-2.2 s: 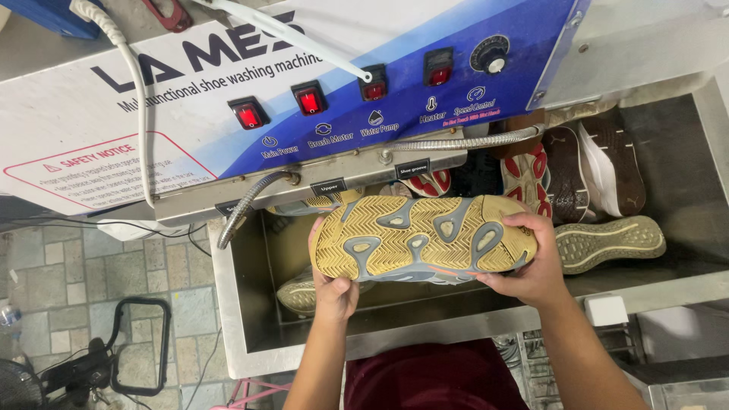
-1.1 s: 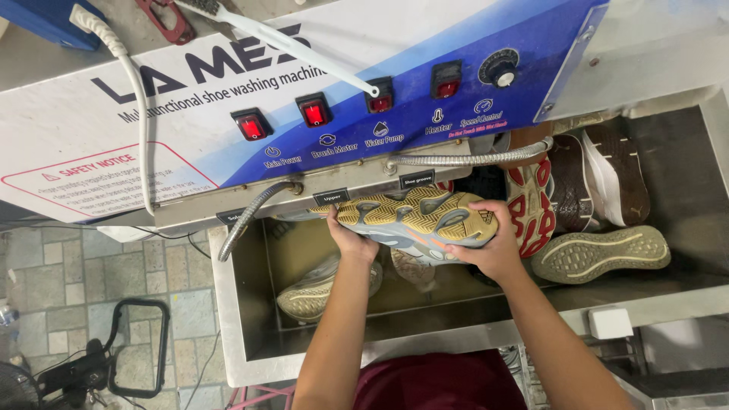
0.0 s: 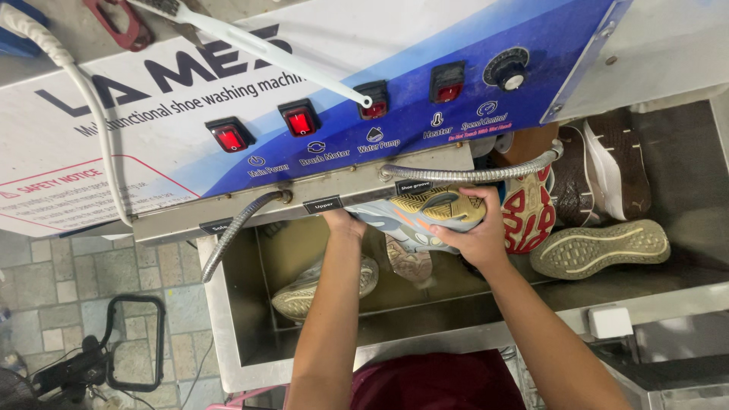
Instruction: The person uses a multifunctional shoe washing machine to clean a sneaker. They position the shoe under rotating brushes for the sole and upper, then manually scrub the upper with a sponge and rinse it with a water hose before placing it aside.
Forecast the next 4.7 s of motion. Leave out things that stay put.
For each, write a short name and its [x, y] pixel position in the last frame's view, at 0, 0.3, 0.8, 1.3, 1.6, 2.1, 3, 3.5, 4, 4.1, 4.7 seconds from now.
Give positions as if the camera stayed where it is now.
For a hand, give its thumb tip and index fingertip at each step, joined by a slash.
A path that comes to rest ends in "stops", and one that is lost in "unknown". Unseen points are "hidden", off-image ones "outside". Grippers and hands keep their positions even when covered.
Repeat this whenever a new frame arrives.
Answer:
grey sneaker with yellow herringbone sole: [417, 215] [410, 216] [402, 220] [413, 223] [415, 219] [415, 216] [434, 258] [428, 277] [421, 289] [424, 287] [420, 233]
left hand: [317, 184]/[345, 169] [316, 187]/[338, 174] [315, 181]/[337, 167] [321, 181]/[341, 167] [325, 176]/[349, 161] [324, 178]/[347, 163] [343, 239]/[362, 219] [324, 288]/[340, 253] [328, 299]/[334, 272] [333, 294]/[336, 271] [336, 241]/[342, 226]
right hand: [433, 228]/[463, 194] [425, 222]/[451, 186] [410, 218]/[418, 199] [421, 226]/[449, 192] [426, 221]/[452, 196] [426, 221]/[442, 195] [473, 301]/[504, 240] [507, 285]/[500, 247] [510, 304]/[509, 262] [505, 301]/[512, 257] [482, 218]/[462, 213]

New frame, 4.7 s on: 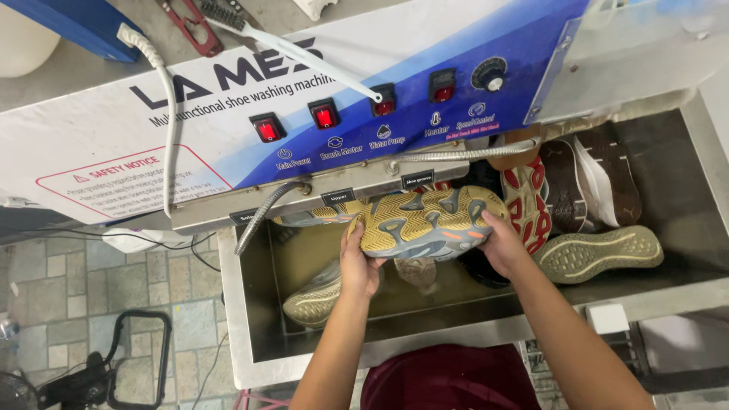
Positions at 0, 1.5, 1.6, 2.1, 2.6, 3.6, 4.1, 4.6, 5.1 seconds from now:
grey sneaker with yellow herringbone sole: [431, 223] [420, 211] [420, 210] [419, 210] [414, 210] [426, 227] [452, 240] [429, 216] [420, 215]
left hand: [358, 226]/[362, 216] [367, 209]/[358, 203] [368, 209]/[359, 204] [376, 216]/[365, 209] [370, 212]/[360, 208] [364, 234]/[362, 215] [377, 239]/[379, 217] [371, 209]/[370, 201] [357, 210]/[363, 206]
right hand: [486, 211]/[468, 209] [477, 172]/[460, 174] [478, 168]/[462, 173] [478, 161]/[460, 166] [469, 173]/[453, 177] [490, 215]/[474, 205] [526, 249]/[502, 230] [482, 191]/[463, 196] [467, 182]/[473, 175]

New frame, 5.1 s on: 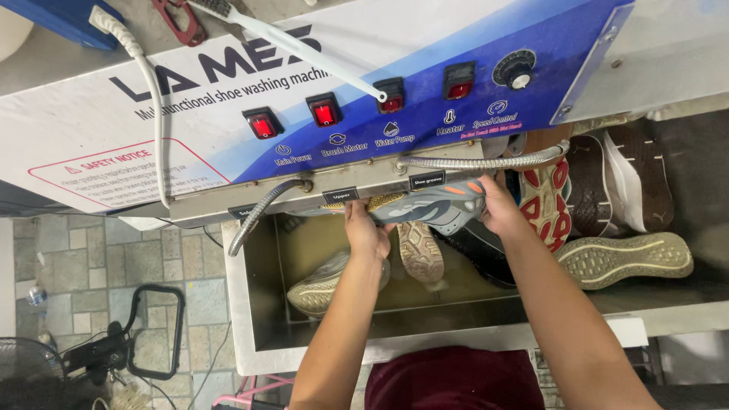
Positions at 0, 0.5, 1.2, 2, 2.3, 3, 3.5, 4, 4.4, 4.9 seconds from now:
grey sneaker with yellow herringbone sole: [426, 206] [431, 201] [435, 238] [406, 208] [397, 210] [419, 211] [413, 209] [410, 211] [411, 216] [419, 220]
left hand: [359, 200]/[365, 195] [367, 192]/[370, 183] [361, 248]/[363, 224] [348, 211]/[350, 200] [346, 216]/[344, 203] [372, 216]/[368, 202] [366, 215]/[361, 201] [362, 220]/[356, 205] [354, 223]/[353, 206] [341, 215]/[354, 202]
right hand: [478, 171]/[485, 163] [483, 169]/[484, 157] [497, 239]/[503, 200] [466, 159]/[448, 163] [457, 155]/[440, 162] [481, 163]/[464, 168] [477, 164]/[458, 168] [470, 164]/[453, 173] [472, 197]/[474, 177] [478, 224]/[472, 201]

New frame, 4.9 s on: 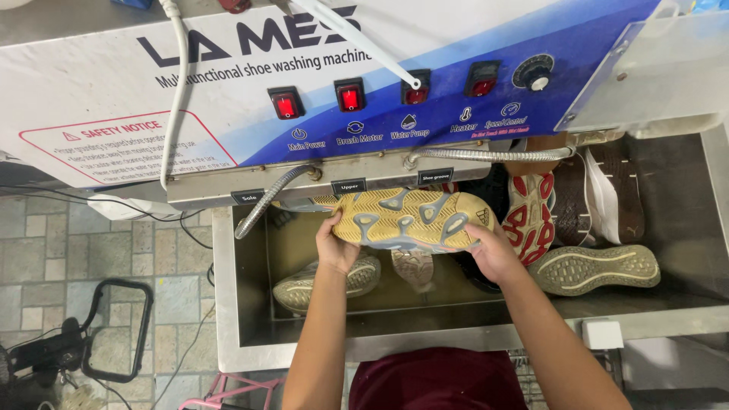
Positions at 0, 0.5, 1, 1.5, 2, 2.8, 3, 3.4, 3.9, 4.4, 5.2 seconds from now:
grey sneaker with yellow herringbone sole: [413, 221] [409, 211] [409, 210] [412, 211] [410, 217] [447, 254] [458, 244] [468, 233] [463, 219] [461, 215] [446, 212]
left hand: [336, 214]/[349, 202] [341, 196]/[349, 187] [339, 197]/[349, 188] [341, 197]/[351, 188] [338, 201]/[347, 195] [369, 256]/[373, 236] [379, 237]/[383, 223] [387, 216]/[396, 205] [382, 206]/[391, 198] [379, 198]/[387, 195] [365, 199]/[372, 197]
right hand: [471, 226]/[464, 204] [456, 206]/[457, 188] [453, 203]/[455, 186] [462, 204]/[462, 189] [461, 212]/[460, 193] [521, 271]/[513, 235] [533, 262]/[523, 230] [528, 245]/[520, 223] [519, 224]/[509, 205] [515, 216]/[509, 197] [499, 208]/[487, 197]

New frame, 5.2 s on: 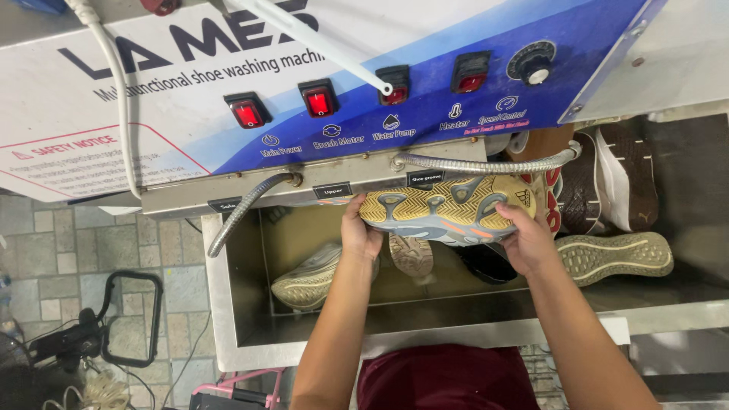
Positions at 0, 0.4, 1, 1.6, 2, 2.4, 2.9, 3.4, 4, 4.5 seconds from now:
grey sneaker with yellow herringbone sole: [447, 208] [431, 213] [440, 212] [448, 215] [450, 216] [456, 214] [474, 238] [451, 258] [462, 261] [475, 209]
left hand: [361, 196]/[368, 193] [346, 198]/[354, 193] [356, 199]/[366, 196] [363, 194]/[371, 191] [366, 191]/[375, 188] [371, 192]/[380, 189] [382, 229]/[391, 213] [374, 259]/[372, 237] [360, 240]/[377, 232] [378, 180]/[400, 163]
right hand: [503, 205]/[492, 192] [487, 210]/[476, 193] [496, 208]/[484, 192] [503, 215]/[493, 201] [506, 221]/[501, 201] [511, 217]/[507, 195] [549, 254]/[549, 219] [530, 257]/[519, 215] [551, 290]/[533, 243] [540, 221]/[519, 209]

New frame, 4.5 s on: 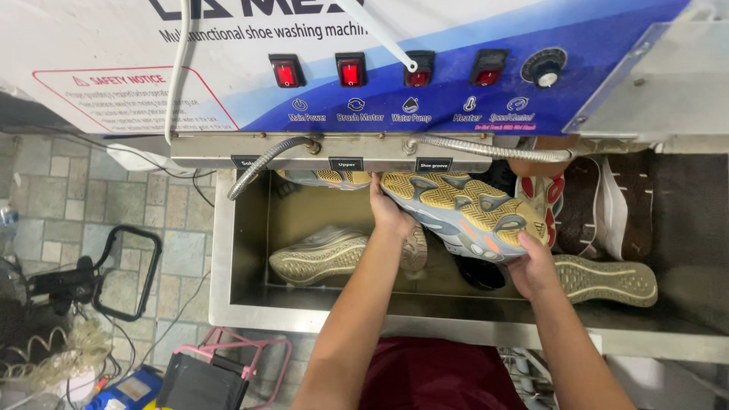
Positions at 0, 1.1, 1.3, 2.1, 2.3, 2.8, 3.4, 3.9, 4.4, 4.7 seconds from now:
grey sneaker with yellow herringbone sole: [462, 215] [453, 207] [450, 204] [445, 196] [445, 195] [466, 214] [483, 251] [443, 215] [420, 199] [422, 200]
left hand: [375, 175]/[399, 162] [368, 168]/[390, 155] [363, 162]/[388, 151] [361, 162]/[380, 149] [360, 157]/[378, 144] [376, 184]/[403, 173] [398, 228]/[404, 212] [384, 213]/[388, 210] [367, 181]/[371, 179] [370, 182]/[373, 180]
right hand: [522, 234]/[504, 221] [502, 223]/[497, 200] [498, 221]/[497, 197] [492, 205]/[494, 181] [487, 196]/[487, 175] [518, 243]/[518, 208] [590, 274]/[557, 244] [511, 200]/[494, 192] [475, 167]/[462, 168] [475, 163]/[464, 165]

